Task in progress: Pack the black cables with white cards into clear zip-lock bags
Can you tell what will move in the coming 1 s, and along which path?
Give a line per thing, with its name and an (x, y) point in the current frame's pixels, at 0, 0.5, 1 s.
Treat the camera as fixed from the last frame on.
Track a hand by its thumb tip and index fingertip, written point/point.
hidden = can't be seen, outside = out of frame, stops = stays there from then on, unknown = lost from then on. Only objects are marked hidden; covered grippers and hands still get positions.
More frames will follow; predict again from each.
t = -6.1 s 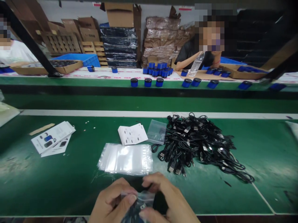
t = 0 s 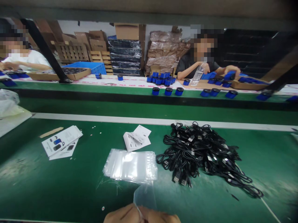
white instruction card: (139, 134) (138, 134) (130, 179)

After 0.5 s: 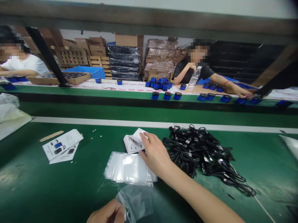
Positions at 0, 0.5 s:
white instruction card: (138, 138) (129, 183)
right hand: (144, 149)/(139, 138) (141, 193)/(136, 198)

